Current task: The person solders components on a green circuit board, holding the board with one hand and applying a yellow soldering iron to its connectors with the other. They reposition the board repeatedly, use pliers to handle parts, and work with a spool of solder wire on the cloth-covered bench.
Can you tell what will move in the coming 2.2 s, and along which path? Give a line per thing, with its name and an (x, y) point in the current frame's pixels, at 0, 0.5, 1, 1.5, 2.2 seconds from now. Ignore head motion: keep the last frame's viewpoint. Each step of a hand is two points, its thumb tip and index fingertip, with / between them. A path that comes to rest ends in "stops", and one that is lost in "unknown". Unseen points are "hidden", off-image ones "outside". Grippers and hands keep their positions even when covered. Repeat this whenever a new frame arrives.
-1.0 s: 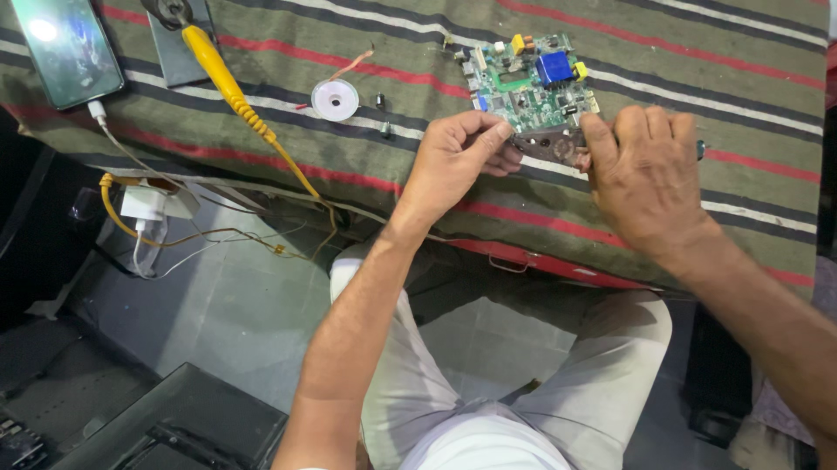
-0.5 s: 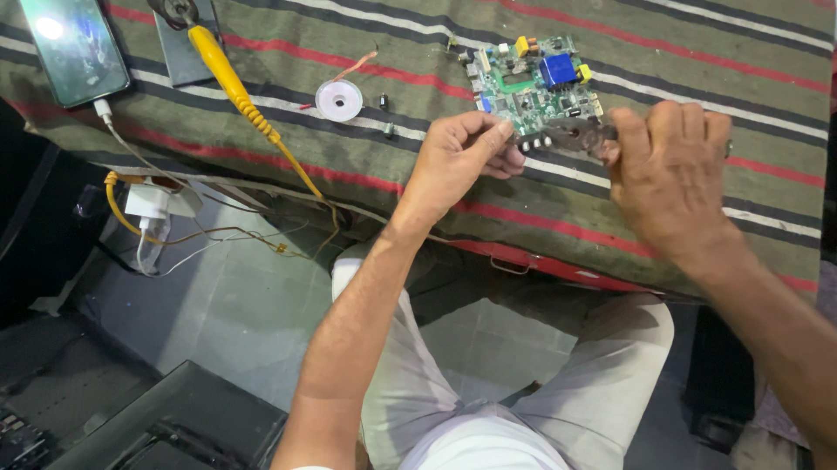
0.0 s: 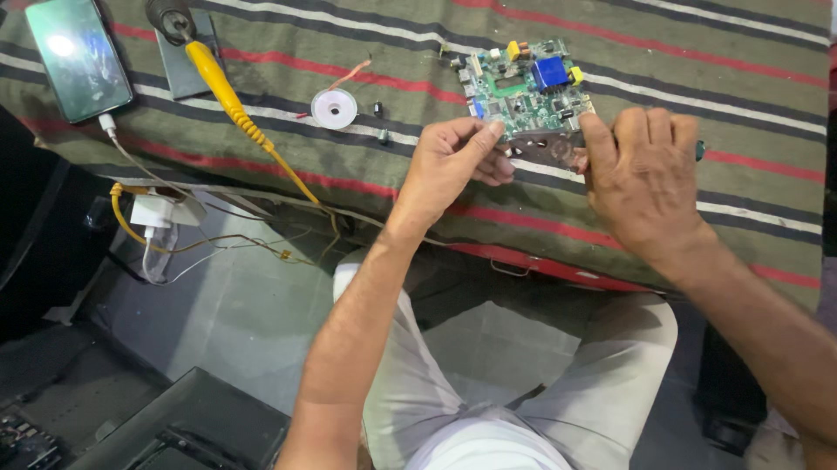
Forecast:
green-handled pliers: (599, 149) (602, 157) (728, 144) (736, 168) (736, 168)
yellow soldering iron: (216, 81) (216, 81) (216, 81) (216, 81) (621, 188)
left hand: (494, 125)/(502, 149) (496, 132)/(506, 148) (498, 142)/(500, 123) (350, 231)/(357, 211) (362, 237)/(359, 216)
right hand: (586, 154)/(587, 120) (594, 160)/(596, 132) (714, 156)/(746, 152) (413, 124)/(387, 57) (652, 212)/(636, 173)

